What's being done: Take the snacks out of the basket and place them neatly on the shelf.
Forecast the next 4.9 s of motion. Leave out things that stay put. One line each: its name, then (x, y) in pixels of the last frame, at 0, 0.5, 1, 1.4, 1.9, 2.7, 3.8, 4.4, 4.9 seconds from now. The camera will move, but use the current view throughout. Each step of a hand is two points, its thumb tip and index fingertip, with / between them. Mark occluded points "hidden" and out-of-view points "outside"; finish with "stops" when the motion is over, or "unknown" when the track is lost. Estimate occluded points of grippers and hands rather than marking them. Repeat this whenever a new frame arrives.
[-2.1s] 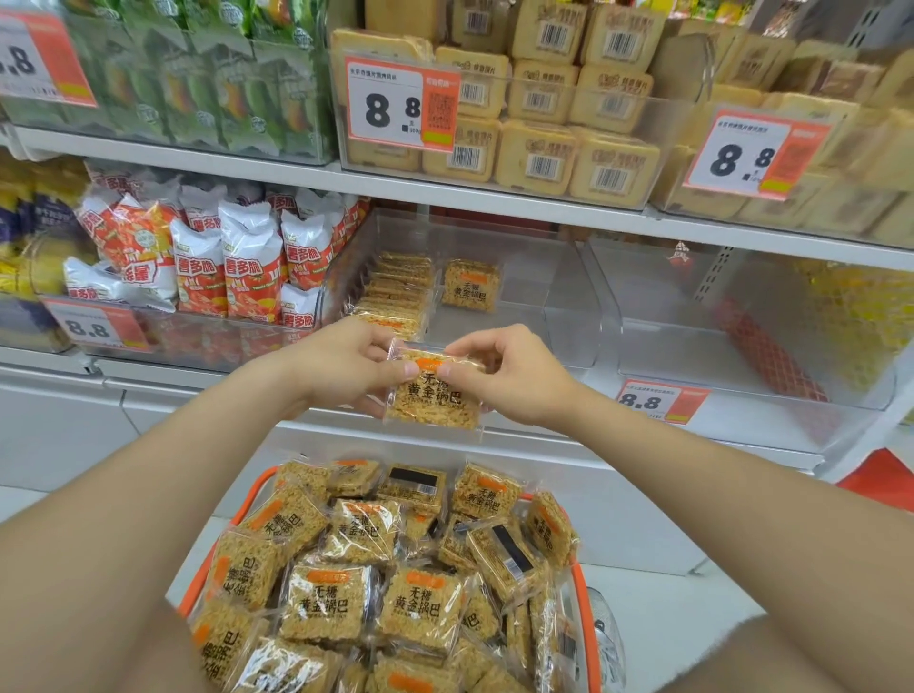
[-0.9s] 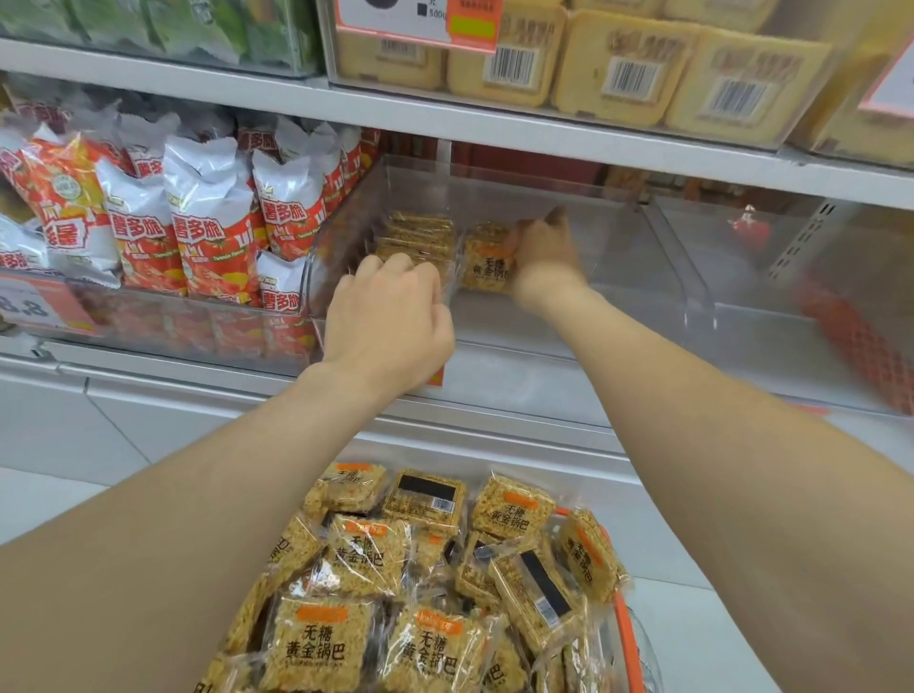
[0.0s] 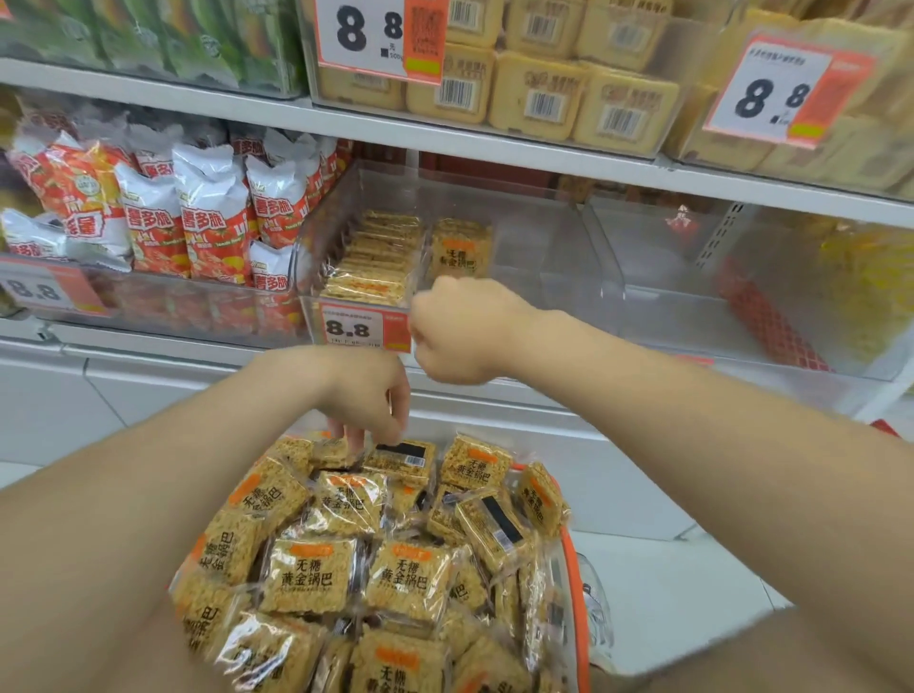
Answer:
rice cracker packet with orange label: (347, 502) (347, 502) (342, 510) (403, 449) (416, 317) (469, 265) (454, 262) stops
left hand: (394, 436)/(393, 435) (369, 465)/(405, 475) (367, 493)/(382, 480) (427, 412)/(436, 412) (371, 264)/(381, 291) (425, 292)/(414, 308) (427, 295)/(406, 303) (425, 362)/(403, 368) (395, 417)/(377, 416)
right hand: (425, 335)/(441, 339) (455, 433)/(469, 446) (459, 435)/(459, 441) (441, 416)/(457, 412) (455, 303)/(456, 278) (488, 257)/(492, 240) (484, 268)/(469, 250) (462, 396)/(468, 402) (443, 499)/(426, 508)

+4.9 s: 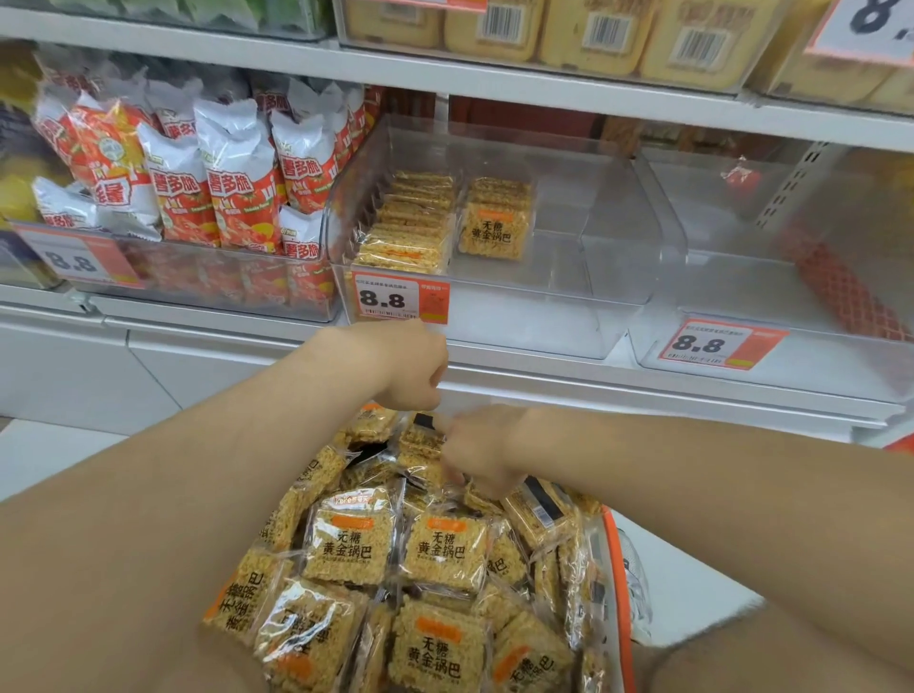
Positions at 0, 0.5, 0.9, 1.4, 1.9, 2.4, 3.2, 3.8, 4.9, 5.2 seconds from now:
rice cracker packet with orange label: (421, 432) (421, 427) (431, 401) (452, 344) (474, 281) (501, 252) (490, 243) stops
left hand: (431, 390)/(412, 389) (388, 372)/(405, 387) (395, 418)/(419, 369) (453, 317)/(443, 310) (454, 231)/(453, 239) (445, 260)/(442, 260) (446, 260)/(436, 262) (444, 260)/(433, 268) (468, 263)/(424, 290) (455, 409)/(442, 411)
right hand: (480, 472)/(463, 480) (475, 438)/(431, 424) (479, 399)/(464, 408) (489, 314)/(468, 299) (491, 246)/(478, 244) (512, 237)/(524, 225) (519, 243)/(535, 204) (503, 235)/(529, 231) (550, 215)/(549, 233) (504, 351)/(515, 365)

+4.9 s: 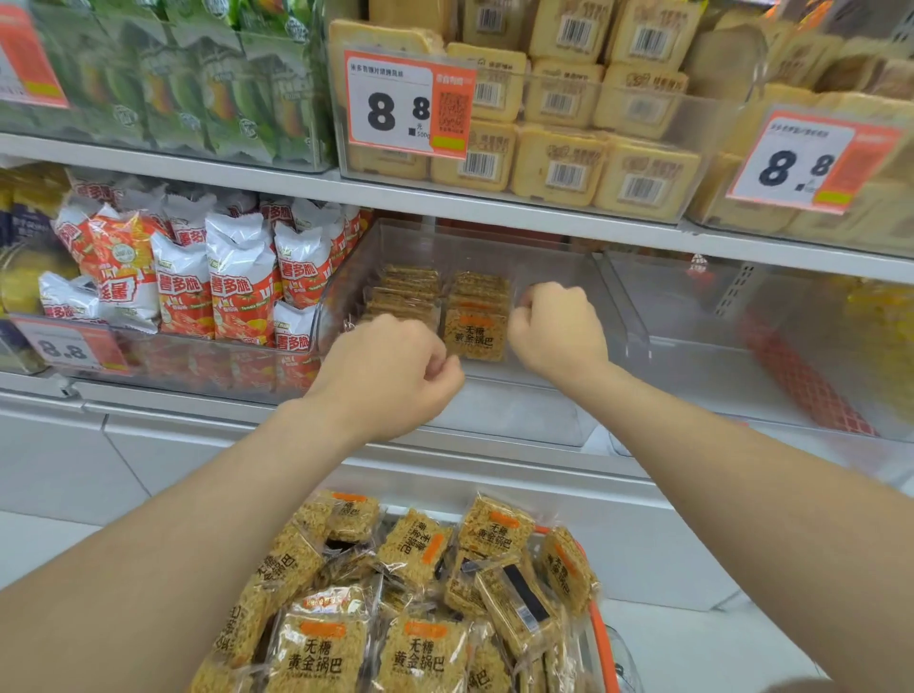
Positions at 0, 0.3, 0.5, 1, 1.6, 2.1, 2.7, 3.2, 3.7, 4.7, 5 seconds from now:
rice cracker packet with orange label: (517, 602) (517, 602) (517, 602) (523, 616) (458, 466) (481, 386) (488, 353) (468, 345) (464, 339) (480, 351) (480, 351)
left hand: (451, 360)/(408, 385) (437, 502)/(424, 504) (442, 516)/(428, 517) (456, 517)/(447, 516) (443, 484)/(435, 459) (451, 385)/(436, 355) (430, 341)/(421, 364) (425, 345)/(417, 356) (465, 352)/(440, 369) (448, 561)/(418, 552) outside/(435, 622)
right hand: (527, 313)/(526, 328) (485, 444)/(497, 457) (509, 557)/(534, 558) (494, 633)/(501, 547) (484, 412)/(496, 450) (498, 362)/(492, 354) (499, 347)/(509, 331) (487, 345)/(496, 323) (480, 341)/(494, 333) (495, 422)/(510, 426) (525, 523)/(537, 537)

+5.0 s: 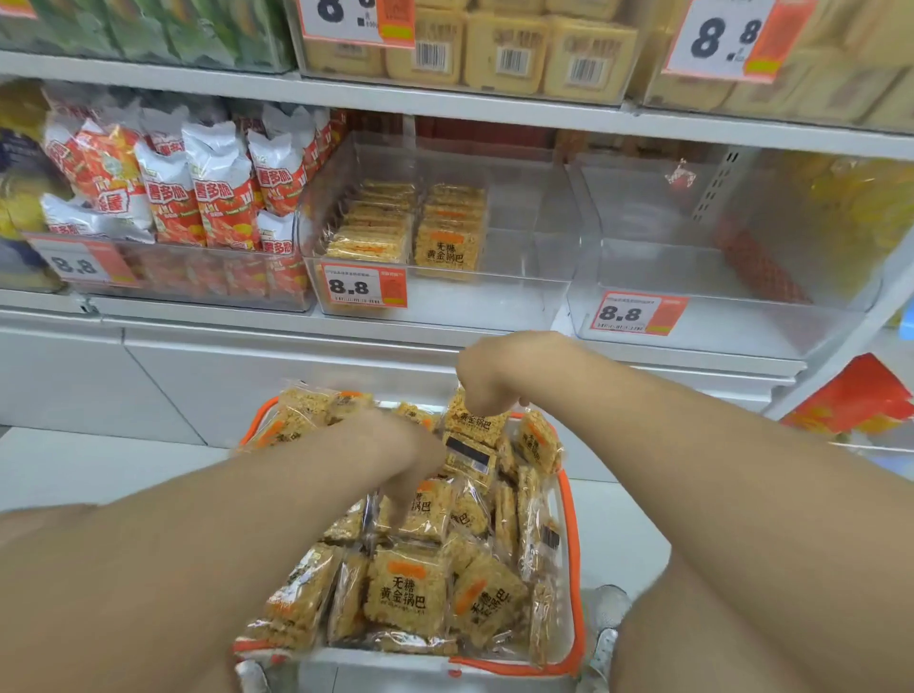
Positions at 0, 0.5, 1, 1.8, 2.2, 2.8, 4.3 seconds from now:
rice cracker packet with orange label: (418, 509) (410, 520) (429, 367) (460, 227) (449, 265) (444, 261) (443, 254)
left hand: (403, 528)/(421, 478) (428, 525)/(436, 479) (450, 358)/(433, 344) (396, 227)/(398, 205) (398, 240)/(401, 231) (410, 246)/(421, 244) (437, 509)/(472, 488)
right hand: (486, 387)/(495, 396) (467, 371)/(469, 376) (441, 333)/(452, 340) (479, 218)/(474, 202) (454, 256)/(477, 240) (438, 271)/(471, 242) (465, 382)/(478, 387)

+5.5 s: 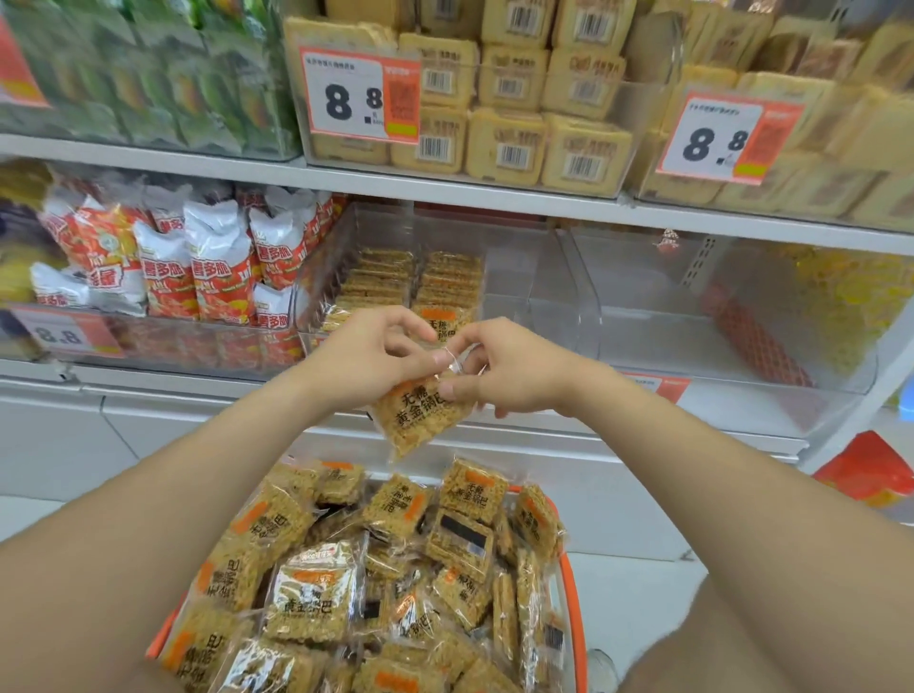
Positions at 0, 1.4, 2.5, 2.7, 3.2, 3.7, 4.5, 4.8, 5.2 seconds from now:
rice cracker packet with orange label: (421, 404) (437, 332) (439, 337) (439, 337) (439, 337) hidden hidden hidden hidden
rice cracker packet with orange label: (473, 490) (473, 490) (473, 490) (465, 490) (459, 496) (416, 384) (443, 328) (438, 343) (437, 343)
left hand: (450, 354)/(441, 346) (409, 334)/(381, 326) (412, 462)/(400, 459) (409, 456)/(397, 455) (388, 426)/(401, 431) (403, 388)/(397, 373) (371, 320)/(386, 316) (395, 359)/(390, 328) (385, 357)/(396, 324)
right hand: (439, 387)/(443, 364) (450, 327)/(461, 317) (485, 461)/(482, 464) (480, 480)/(472, 484) (464, 490)/(462, 498) (419, 362)/(421, 329) (456, 319)/(452, 312) (436, 328)/(450, 324) (434, 338)/(476, 321)

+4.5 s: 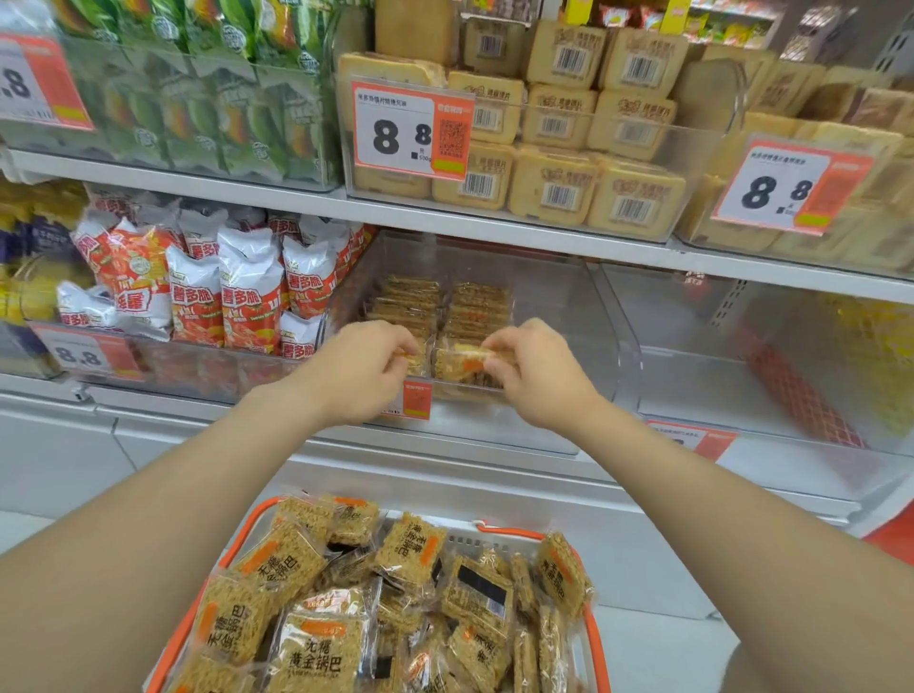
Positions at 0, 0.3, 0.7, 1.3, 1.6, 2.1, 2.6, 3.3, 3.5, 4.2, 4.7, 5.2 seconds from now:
rice cracker packet with orange label: (410, 550) (410, 550) (410, 550) (410, 550) (415, 575) (429, 575) (481, 492) (471, 422) (480, 353) (471, 396) (464, 388) (462, 387)
left hand: (402, 357)/(416, 352) (425, 400)/(419, 364) (414, 396)/(426, 362) (408, 465)/(400, 471) (414, 565)/(433, 551) (434, 574)/(444, 564) (477, 451)/(485, 459) (433, 353)/(419, 399) (419, 343)/(429, 342) (420, 403)/(422, 357) (419, 397)/(412, 366) (415, 396)/(405, 372)
right hand: (488, 358)/(483, 350) (467, 366)/(481, 363) (464, 377)/(508, 360) (480, 382)/(470, 392) (468, 462)/(484, 474) (477, 461)/(485, 468) (493, 437)/(498, 462) (478, 393)/(467, 411) (490, 334)/(482, 328) (458, 393)/(519, 342) (444, 417)/(481, 368) (443, 404)/(486, 356)

